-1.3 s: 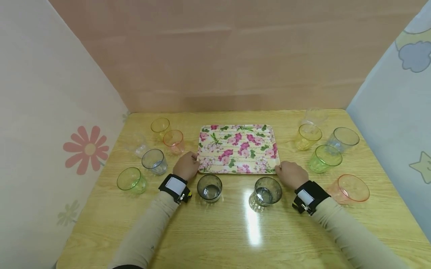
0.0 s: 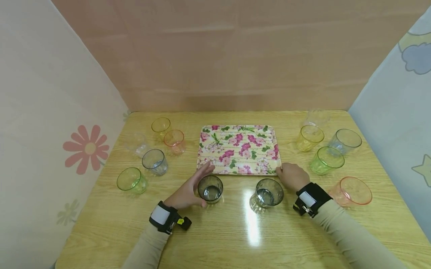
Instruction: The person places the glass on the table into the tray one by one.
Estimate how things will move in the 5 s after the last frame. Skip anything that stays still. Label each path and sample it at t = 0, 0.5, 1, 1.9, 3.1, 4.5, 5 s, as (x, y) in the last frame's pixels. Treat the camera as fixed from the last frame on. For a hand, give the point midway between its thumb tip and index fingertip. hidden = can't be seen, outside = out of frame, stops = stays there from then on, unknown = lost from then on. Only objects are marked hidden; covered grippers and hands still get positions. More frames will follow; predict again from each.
smoky gray glass: (211, 189) (211, 189) (209, 180) (209, 129) stops
left hand: (210, 181) (218, 193) (217, 182) (215, 127) (212, 124) (202, 110) (230, 119)

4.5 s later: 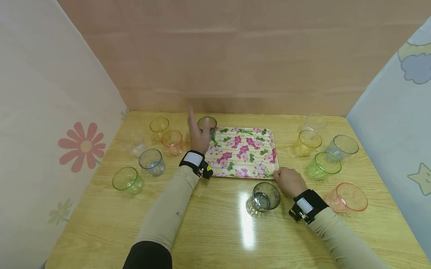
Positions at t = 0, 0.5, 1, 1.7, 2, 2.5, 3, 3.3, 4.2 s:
smoky gray glass: (266, 197) (266, 197) (266, 197) (266, 197) (265, 197) (265, 197) (248, 171) (224, 152) (204, 144)
left hand: (201, 111) (230, 121) (255, 173) (270, 195) (272, 199) (274, 202) (257, 175) (232, 153) (210, 143)

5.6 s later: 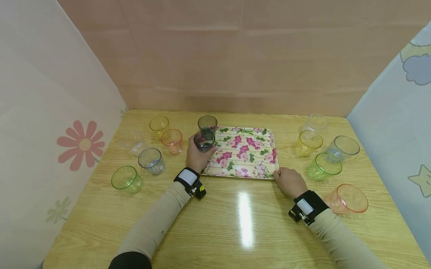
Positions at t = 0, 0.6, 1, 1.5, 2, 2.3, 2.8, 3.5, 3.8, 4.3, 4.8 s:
left hand: (209, 140) (206, 140) (206, 138) (200, 134) (183, 135) (172, 137) (129, 150) (107, 175) (117, 181) (127, 179) (124, 178)

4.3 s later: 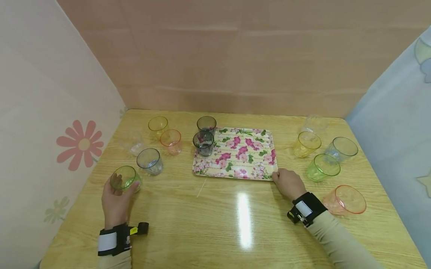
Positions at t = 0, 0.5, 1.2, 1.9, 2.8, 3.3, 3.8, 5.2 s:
green glass: (125, 180) (124, 179) (130, 169) (183, 162) (200, 159) stops
left hand: (125, 179) (122, 178) (133, 167) (189, 162) (204, 160) (204, 160) (205, 160) (197, 152)

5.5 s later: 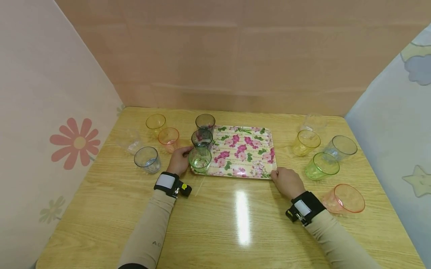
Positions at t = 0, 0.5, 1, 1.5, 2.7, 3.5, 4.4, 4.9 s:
right hand: (282, 177) (281, 177) (280, 177) (284, 174) (359, 170) (384, 192) (362, 199) (356, 200)

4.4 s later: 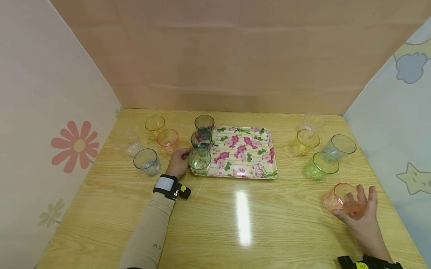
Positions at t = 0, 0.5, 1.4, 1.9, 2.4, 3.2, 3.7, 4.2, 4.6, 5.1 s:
pink glass: (344, 199) (344, 199) (344, 200) (344, 200) (337, 196) (302, 179) (284, 172) (271, 168) (261, 163) (248, 152)
right hand: (362, 198) (356, 199) (351, 197) (349, 197) (342, 196) (307, 179) (287, 173) (273, 168) (262, 162) (249, 152)

